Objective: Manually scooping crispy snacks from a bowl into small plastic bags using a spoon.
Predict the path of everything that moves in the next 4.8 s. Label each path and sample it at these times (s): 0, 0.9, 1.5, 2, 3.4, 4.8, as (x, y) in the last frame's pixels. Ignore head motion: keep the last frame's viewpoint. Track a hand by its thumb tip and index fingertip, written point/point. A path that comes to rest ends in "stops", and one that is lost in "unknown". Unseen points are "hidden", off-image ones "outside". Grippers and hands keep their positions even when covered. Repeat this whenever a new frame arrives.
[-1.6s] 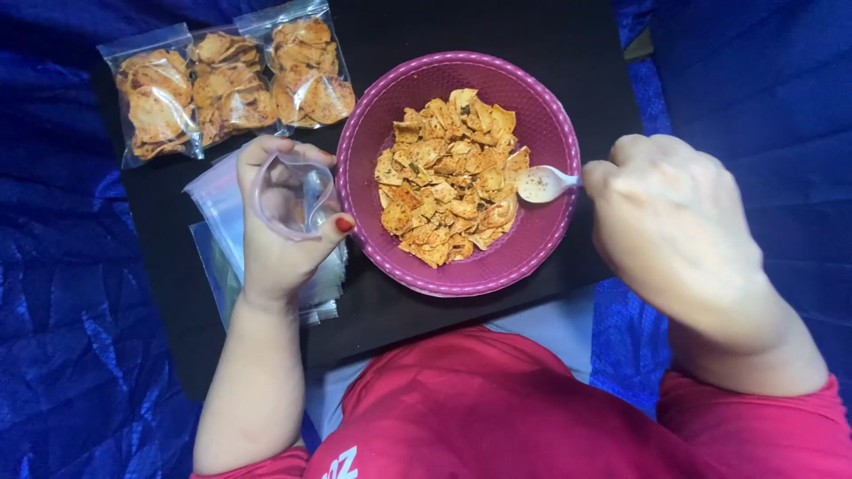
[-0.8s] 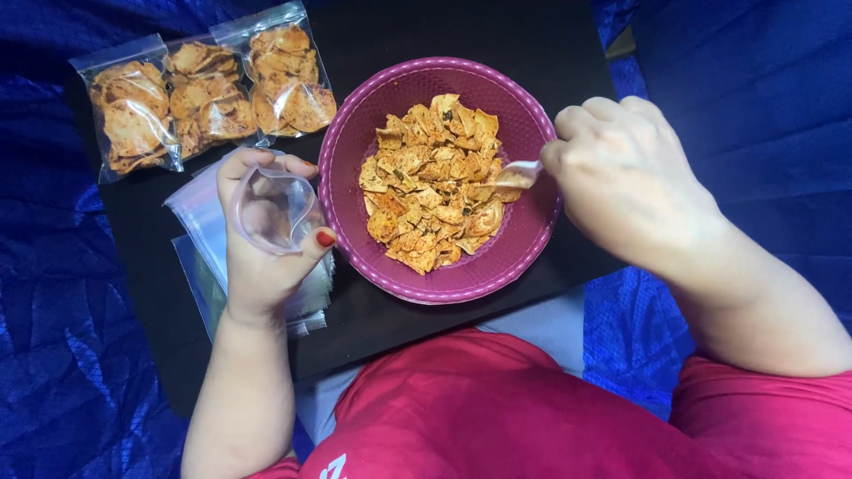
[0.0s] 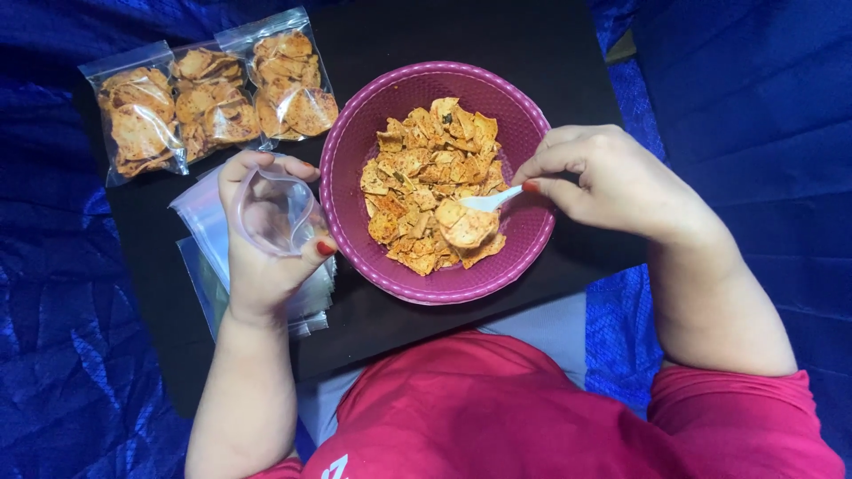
white plastic spoon: (498, 200) (472, 207) (426, 209) (422, 228) (374, 198) (356, 216)
clear plastic zip bag: (277, 213) (296, 229) (277, 225) (250, 215) (321, 218) (310, 244)
left hand: (330, 245)/(266, 164) (361, 290)/(294, 156) (314, 267)/(266, 163) (303, 236)/(229, 166) (376, 279)/(291, 151) (260, 266)/(238, 201)
right hand: (529, 186)/(513, 184) (518, 200)/(504, 200) (475, 191)/(441, 191) (447, 217)/(459, 224) (412, 174)/(391, 177) (393, 196)/(373, 198)

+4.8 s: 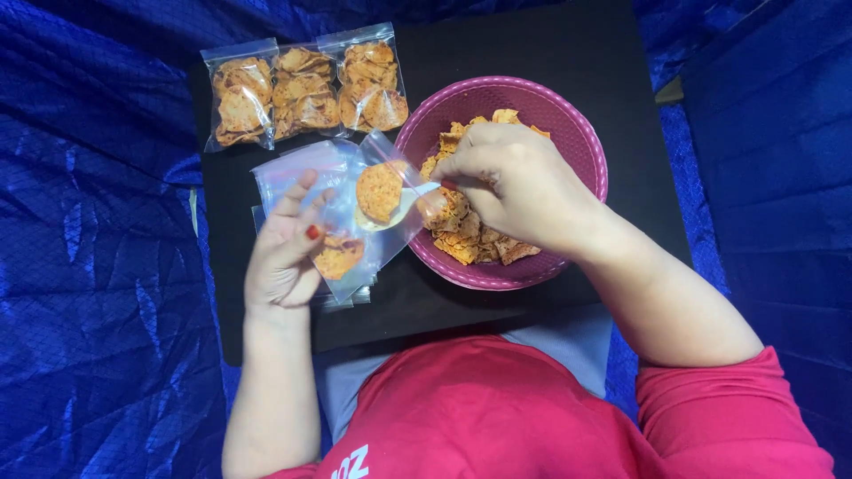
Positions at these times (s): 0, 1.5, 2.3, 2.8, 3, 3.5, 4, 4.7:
white plastic spoon: (421, 190) (432, 210) (445, 197) (456, 180) (516, 111) (556, 121) (485, 176) (472, 194)
clear plastic zip bag: (367, 220) (405, 215) (417, 209) (421, 195) (382, 121) (366, 95) (380, 98) (387, 100)
left hand: (325, 230)/(313, 174) (302, 217)/(371, 191) (318, 211)/(393, 180) (318, 194)/(393, 168) (273, 124)/(366, 98) (282, 112)/(343, 76) (300, 113)/(363, 82) (309, 109)/(371, 81)
right hand: (455, 177)/(438, 177) (492, 206)/(479, 201) (514, 182)/(492, 187) (528, 167)/(501, 177) (589, 107)/(576, 104) (594, 121)/(584, 117) (522, 174)/(515, 180) (502, 195)/(485, 188)

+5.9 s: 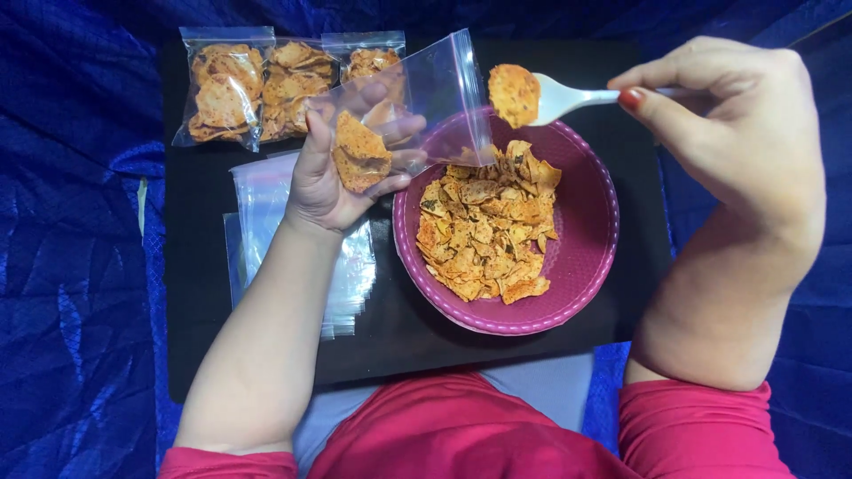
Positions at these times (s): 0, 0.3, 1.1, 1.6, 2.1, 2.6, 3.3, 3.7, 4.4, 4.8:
white plastic spoon: (580, 97) (564, 90) (407, 79) (432, 137) (424, 135) (420, 130) (419, 127) (447, 124) (527, 232) (527, 229)
clear plastic zip bag: (403, 117) (403, 116) (394, 107) (399, 133) (407, 139) (406, 139) (404, 135) (408, 134) (390, 111) (390, 119)
left hand: (317, 115)/(383, 93) (317, 117)/(381, 92) (292, 114)/(388, 92) (308, 109)/(390, 99) (334, 104)/(405, 89) (363, 118)/(399, 95) (320, 99)/(401, 99) (364, 164)/(378, 100) (353, 144)/(348, 89) (356, 143)/(359, 92)
right hand: (627, 92)/(616, 84) (609, 82)/(599, 76) (461, 72)/(444, 63) (478, 107)/(474, 125) (480, 109)/(469, 123) (481, 110)/(464, 123) (471, 118)/(455, 122) (504, 119)/(489, 120) (572, 252)/(550, 238) (570, 234)/(544, 239)

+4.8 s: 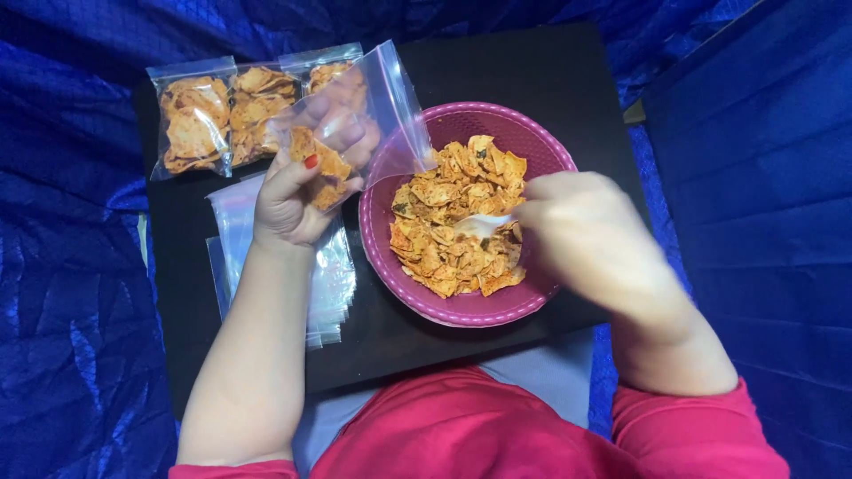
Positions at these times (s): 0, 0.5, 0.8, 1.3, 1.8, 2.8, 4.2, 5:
white plastic spoon: (497, 222) (493, 222) (493, 222) (493, 222) (493, 222) (492, 227) (499, 207) (527, 161)
clear plastic zip bag: (351, 132) (354, 134) (357, 133) (370, 141) (346, 159) (327, 226) (348, 235) (345, 234)
left hand: (321, 159)/(319, 110) (324, 169)/(321, 112) (327, 170)/(326, 111) (315, 178)/(247, 84) (385, 221)/(298, 98) (389, 260)/(331, 174) (389, 273)/(360, 192) (385, 272)/(352, 185)
right hand: (538, 223)/(515, 230) (476, 129)/(461, 98) (421, 128)/(410, 62) (421, 126)/(387, 111) (361, 151)/(322, 137) (507, 212)/(506, 184) (553, 238)/(523, 209) (566, 169)/(555, 160)

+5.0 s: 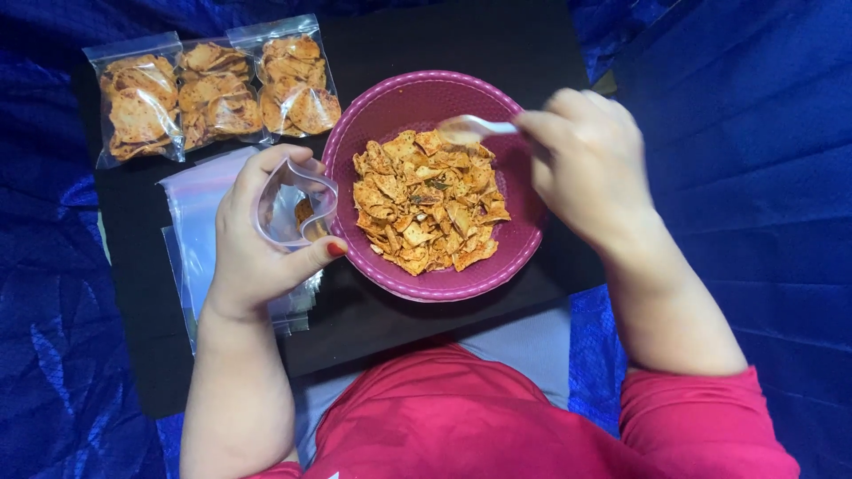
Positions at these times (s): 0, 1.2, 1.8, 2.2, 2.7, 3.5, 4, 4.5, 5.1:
white plastic spoon: (490, 128) (428, 141) (405, 161) (341, 184) (473, 185) (498, 228) (499, 192) (508, 176) (490, 174)
clear plastic zip bag: (298, 208) (295, 208) (301, 208) (302, 207) (276, 209) (285, 198) stops
left hand: (344, 246)/(304, 156) (348, 244)/(299, 154) (356, 245)/(304, 152) (353, 247)/(304, 152) (265, 193)/(258, 133) (303, 207)/(283, 141) stops
right hand: (530, 134)/(519, 125) (470, 143)/(453, 146) (465, 152)/(442, 146) (391, 183)/(411, 205) (535, 186)/(517, 179) (539, 233)/(525, 227) (549, 208)/(533, 200) (530, 193)/(535, 203) (530, 187)/(512, 176)

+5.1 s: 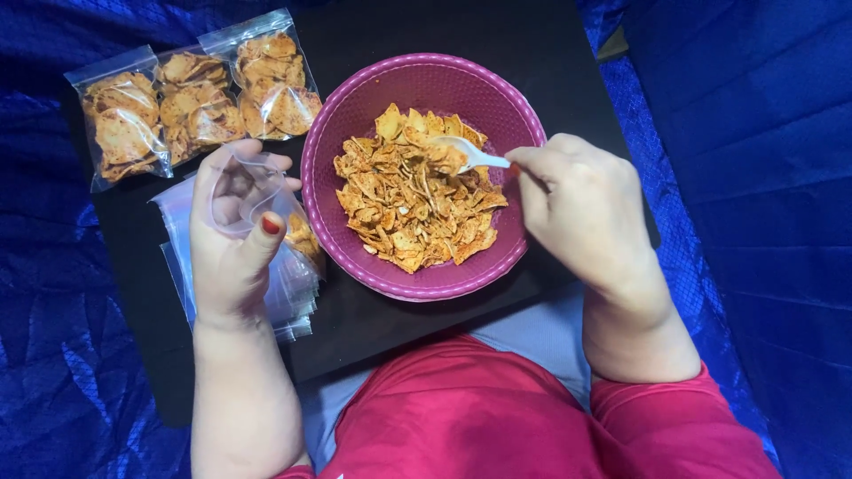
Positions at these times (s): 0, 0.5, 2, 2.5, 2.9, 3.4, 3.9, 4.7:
white plastic spoon: (479, 158) (485, 171) (281, 190) (482, 197) (501, 226) (499, 183) (482, 179) (470, 181)
left hand: (273, 222)/(254, 149) (276, 223)/(255, 148) (281, 233)/(258, 151) (278, 206)/(242, 134) (307, 227)/(257, 139) (311, 224)/(260, 141) (311, 224)/(261, 146) (315, 238)/(260, 148)
right hand: (525, 168)/(505, 158) (533, 178)/(515, 172) (331, 182)/(339, 190) (535, 201)/(518, 188) (543, 225)/(528, 219) (548, 186)/(530, 176) (515, 180)/(507, 173) (516, 176)/(499, 174)

